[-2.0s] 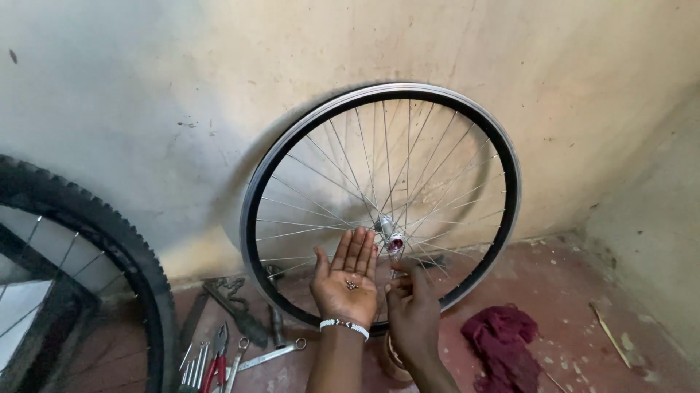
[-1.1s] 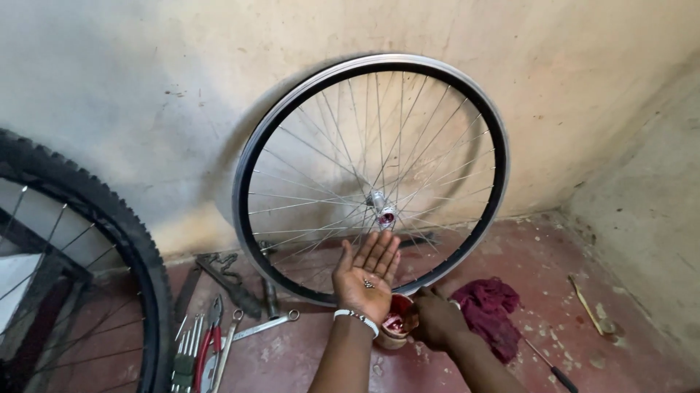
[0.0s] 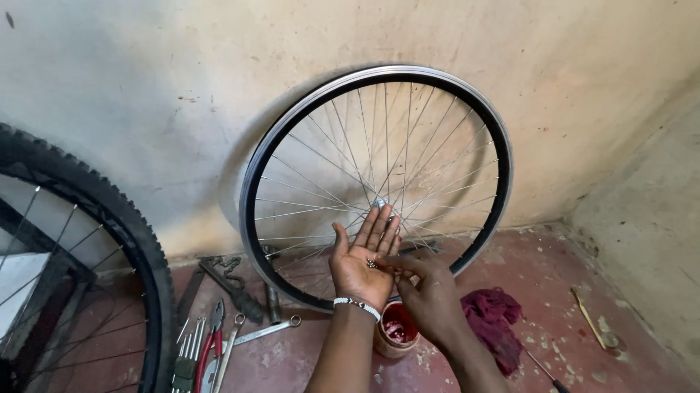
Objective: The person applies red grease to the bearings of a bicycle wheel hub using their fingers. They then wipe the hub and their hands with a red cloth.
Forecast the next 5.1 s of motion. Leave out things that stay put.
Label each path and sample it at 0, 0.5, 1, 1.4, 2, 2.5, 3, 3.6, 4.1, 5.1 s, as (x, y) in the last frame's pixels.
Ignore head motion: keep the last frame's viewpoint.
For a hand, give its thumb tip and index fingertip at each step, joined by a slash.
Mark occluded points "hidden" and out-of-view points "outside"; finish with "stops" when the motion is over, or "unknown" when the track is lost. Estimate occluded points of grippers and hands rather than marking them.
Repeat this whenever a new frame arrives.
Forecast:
bare bicycle wheel with black and silver rim: (376, 191) (376, 191) (376, 191) (376, 191) (376, 191) (376, 191) (376, 191) (376, 191) (376, 191) (390, 207)
bunch of small steel ball bearings: (371, 263) (370, 266) (360, 268) (349, 268) (349, 270) (349, 270) (333, 269) (296, 250) hidden hidden
left hand: (332, 223)/(376, 209) (335, 226)/(374, 213) (324, 230)/(359, 214) (315, 230)/(348, 215) (317, 232)/(350, 219) (315, 233)/(349, 218) (299, 234)/(331, 218) (255, 214)/(291, 195) (231, 230)/(235, 243) (231, 254)/(229, 257)
right hand: (405, 285)/(385, 260) (399, 264)/(398, 258) (399, 256)/(402, 218) (400, 267)/(398, 223) (395, 275)/(396, 224) (385, 269)/(395, 223) (364, 276)/(399, 225) (346, 244)/(390, 221) (542, 182)/(558, 190) (544, 176)/(529, 181)

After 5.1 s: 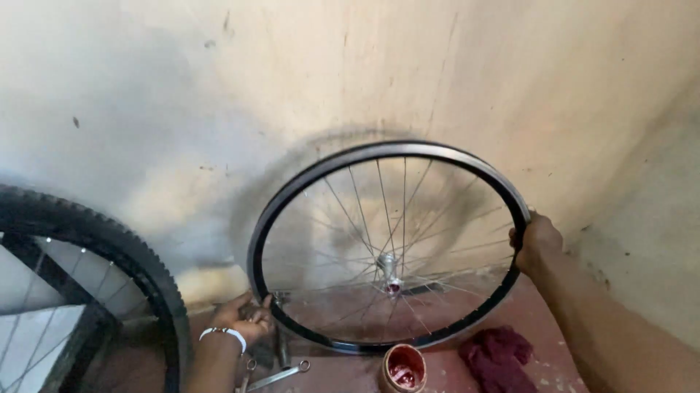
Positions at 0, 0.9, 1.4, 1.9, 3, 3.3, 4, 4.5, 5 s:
bare bicycle wheel with black and silver rim: (388, 249) (445, 379) (395, 243) (387, 226) (374, 248) stops
bunch of small steel ball bearings: hidden hidden hidden hidden hidden hidden (348, 353) (352, 346) (345, 337)
left hand: (250, 295)/(249, 297) (103, 373)/(108, 386) (182, 288)/(182, 275) (243, 256)/(241, 250) (342, 284)/(361, 278) (345, 288)/(362, 292) (344, 299)/(375, 297) (327, 296)/(369, 288) (301, 296)/(355, 279)
right hand: (536, 213)/(522, 218) (679, 239)/(624, 270) (647, 223)/(578, 231) (566, 229)/(524, 237) (434, 320)/(438, 312) outside outside/(420, 380) (434, 361)/(427, 350) (383, 345)/(372, 328)

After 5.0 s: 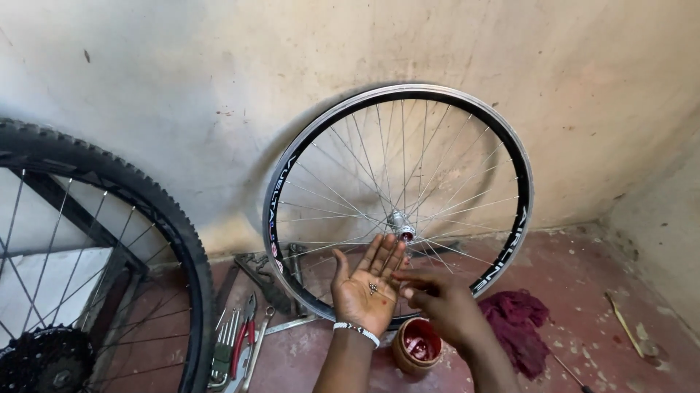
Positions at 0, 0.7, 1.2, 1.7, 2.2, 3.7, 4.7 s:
bunch of small steel ball bearings: (372, 288) (366, 292) (356, 301) (353, 294) (364, 269) stops
left hand: (331, 249)/(381, 236) (330, 254)/(366, 241) (323, 268)/(346, 257) (316, 262)/(347, 248) (335, 230)/(368, 220) (332, 231)/(371, 222) (342, 228)/(377, 221)
right hand: (408, 295)/(397, 281) (392, 285)/(393, 273) (405, 266)/(417, 239) (395, 266)/(411, 234) (392, 271)/(404, 238) (393, 276)/(376, 262) (409, 259)/(414, 243)

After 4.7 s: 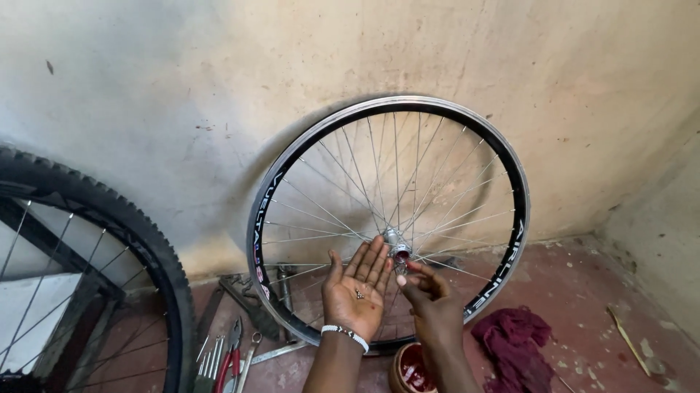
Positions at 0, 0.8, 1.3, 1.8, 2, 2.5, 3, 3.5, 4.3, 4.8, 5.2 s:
left hand: (329, 252)/(367, 243) (342, 250)/(373, 243) (346, 251)/(372, 242) (348, 249)/(374, 243) (348, 249)/(373, 241) (311, 255)/(372, 237) (316, 253)/(372, 240) (319, 253)/(375, 241) (341, 257)/(366, 255) stops
right hand: (402, 283)/(407, 265) (400, 304)/(405, 257) (393, 297)/(402, 259) (396, 291)/(406, 255) (393, 292)/(404, 255) (387, 288)/(376, 274) (380, 297)/(361, 282) (377, 289)/(379, 277) (414, 283)/(418, 255) (427, 290)/(421, 254) (433, 293)/(418, 259)

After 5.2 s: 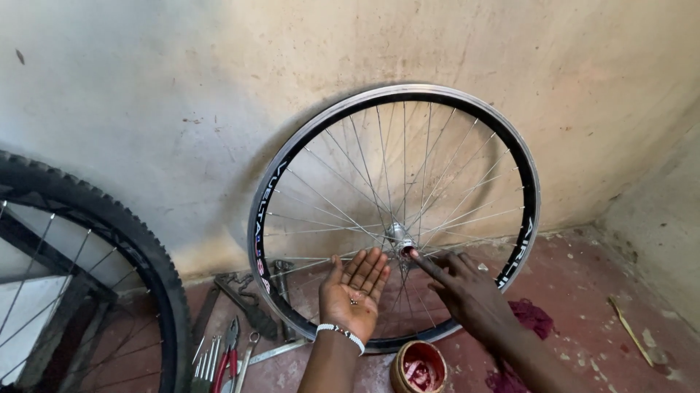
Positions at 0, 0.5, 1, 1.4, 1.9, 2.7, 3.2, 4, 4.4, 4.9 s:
bare bicycle wheel with black and silver rim: (394, 218) (394, 218) (394, 218) (394, 218) (394, 218) (377, 226) (371, 223) stops
bunch of small steel ball bearings: (353, 301) (358, 303) (360, 304) (362, 304) (374, 323) (369, 289) (365, 262) (368, 264) (355, 295) (351, 295)
left hand: (332, 254)/(360, 254) (334, 255)/(365, 257) (337, 256)/(366, 259) (340, 257)/(368, 258) (349, 289)/(375, 278) (350, 208)/(367, 199) (316, 225)/(371, 202) (306, 233)/(374, 206) (315, 260)/(344, 262) (317, 263)/(338, 253)
right hand: (432, 287)/(415, 253) (435, 279)/(411, 251) (427, 282)/(409, 255) (418, 286)/(409, 251) (412, 229)/(428, 178) (429, 251)/(470, 218) (435, 269)/(453, 245) (398, 288)/(377, 263) (403, 269)/(409, 261) (390, 294)/(393, 248)

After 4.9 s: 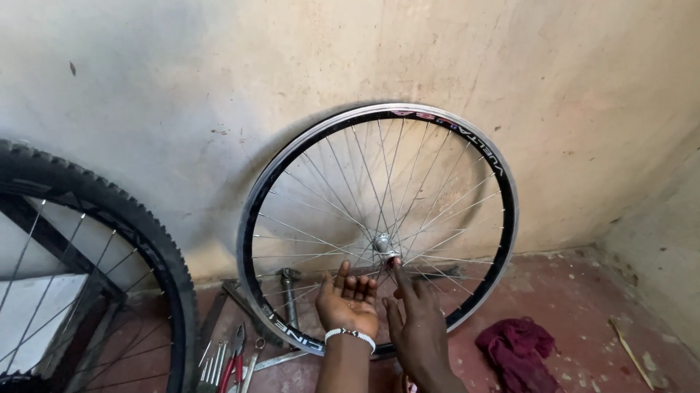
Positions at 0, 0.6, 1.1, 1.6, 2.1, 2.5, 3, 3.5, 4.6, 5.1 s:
bunch of small steel ball bearings: (354, 304) (350, 304) (350, 306) (351, 299) (354, 302) (357, 305) (365, 308) (376, 312) outside outside
left hand: (323, 273)/(343, 264) (329, 271)/(348, 258) (331, 269)/(347, 258) (309, 272)/(352, 255) (317, 267)/(355, 256) (339, 266)/(356, 260) (374, 286)/(363, 252) (366, 277)/(384, 249) (385, 365)/(411, 361) (386, 362)/(410, 354)
right hand: (391, 305)/(395, 261) (373, 311)/(393, 264) (381, 305)/(385, 269) (376, 311)/(360, 294) (378, 306)/(370, 287) (390, 299)/(390, 279) (399, 302)/(399, 277) (413, 328)/(408, 301) outside outside/(454, 384)

